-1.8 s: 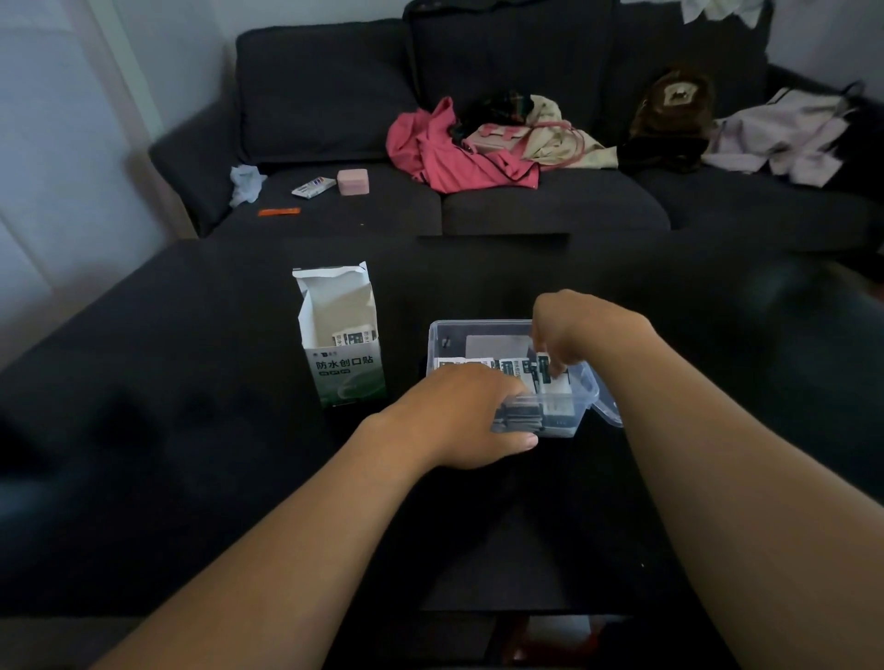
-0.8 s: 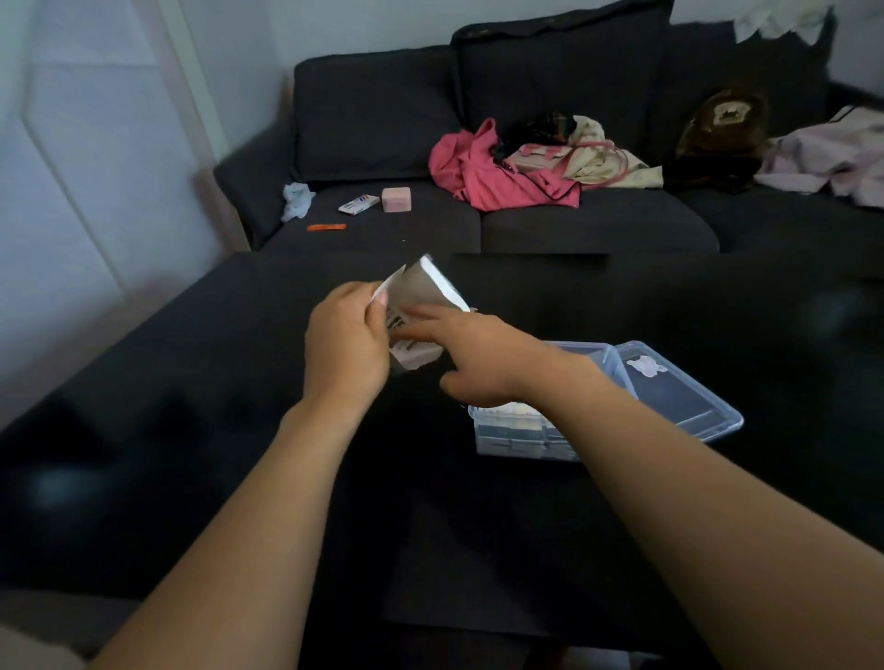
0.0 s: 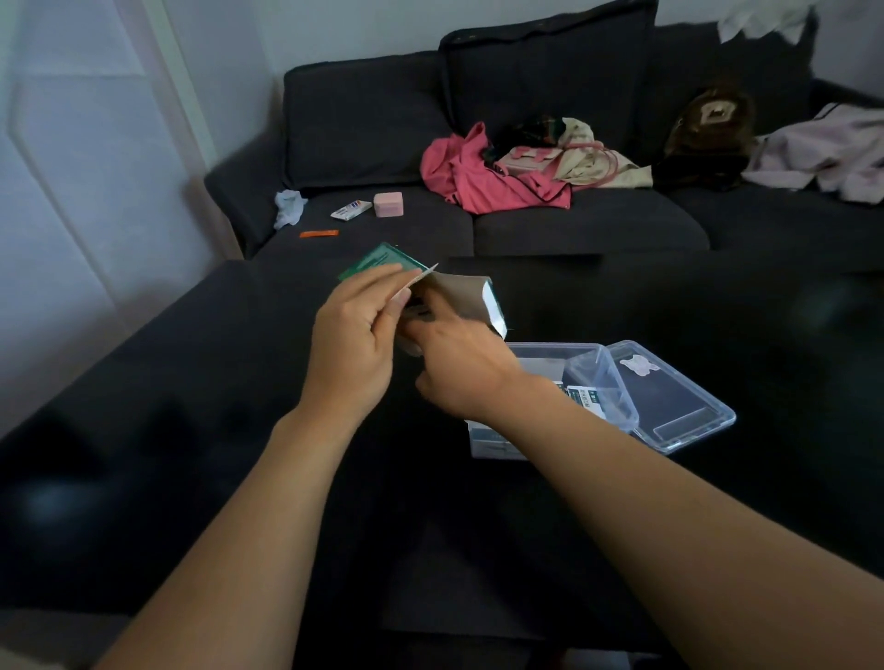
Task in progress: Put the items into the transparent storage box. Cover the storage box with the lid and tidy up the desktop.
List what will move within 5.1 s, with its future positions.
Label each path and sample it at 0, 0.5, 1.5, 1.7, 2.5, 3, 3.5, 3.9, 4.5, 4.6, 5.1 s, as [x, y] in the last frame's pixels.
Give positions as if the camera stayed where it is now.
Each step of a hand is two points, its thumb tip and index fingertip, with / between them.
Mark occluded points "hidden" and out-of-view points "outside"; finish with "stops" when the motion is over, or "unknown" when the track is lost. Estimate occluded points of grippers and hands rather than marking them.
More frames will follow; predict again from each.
green and white bandage carton: [421, 286] [411, 292] [396, 372] [367, 353] stops
small stack of wrapped bandages: hidden hidden [444, 331] [465, 352] [499, 333] [600, 374] [600, 387] [596, 393] [596, 397] [594, 398] [594, 408]
left hand: [397, 286]/[409, 265] [365, 275]/[376, 262] [377, 262]/[396, 268] [444, 323]/[483, 353] [472, 306]/[508, 335] [553, 385]/[535, 353] [555, 407]/[528, 386] [555, 408]/[521, 392] [557, 408]/[521, 398] [556, 408]/[521, 398] [505, 375]/[509, 370]
right hand: [424, 365]/[391, 316] [420, 363]/[416, 333] [478, 346]/[465, 343] [499, 353]/[488, 353] [500, 322]/[483, 325] [598, 358]/[589, 359] [591, 376]/[583, 377] [594, 386]/[583, 388] [588, 394]/[574, 381] [590, 394]/[569, 378] [547, 401]/[529, 377]

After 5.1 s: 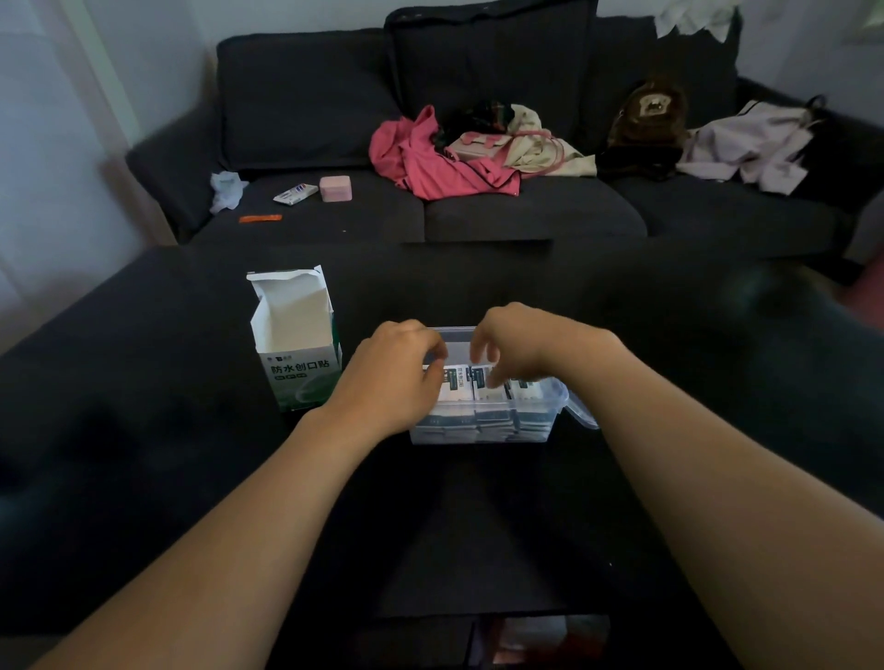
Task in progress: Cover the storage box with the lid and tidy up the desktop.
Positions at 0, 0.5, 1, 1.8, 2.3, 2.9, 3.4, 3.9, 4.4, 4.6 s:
green and white bandage carton: [296, 341] [296, 341] [296, 341] [296, 341] [296, 341] [296, 341] [296, 341] [296, 341] [283, 332] [158, 386]
clear plastic lid with sticker: [579, 407] [579, 407] [597, 375] [600, 341] [478, 359] [483, 366] [483, 364] [481, 366] [472, 366] [472, 366]
left hand: [443, 358]/[447, 352] [449, 363]/[448, 351] [434, 347]/[424, 319] [403, 336]/[401, 333] [395, 314]/[409, 351] [413, 361]/[399, 344] [406, 356]/[395, 384] [410, 351]/[400, 362] [202, 380]/[205, 365] [127, 440]/[49, 376]
right hand: [485, 382]/[469, 359] [495, 397]/[473, 359] [572, 339]/[590, 316] [583, 370]/[633, 325] [533, 398]/[488, 316] [512, 356]/[508, 302] [534, 364]/[556, 362] [544, 356]/[552, 352] [279, 390]/[281, 356] [176, 398]/[181, 411]

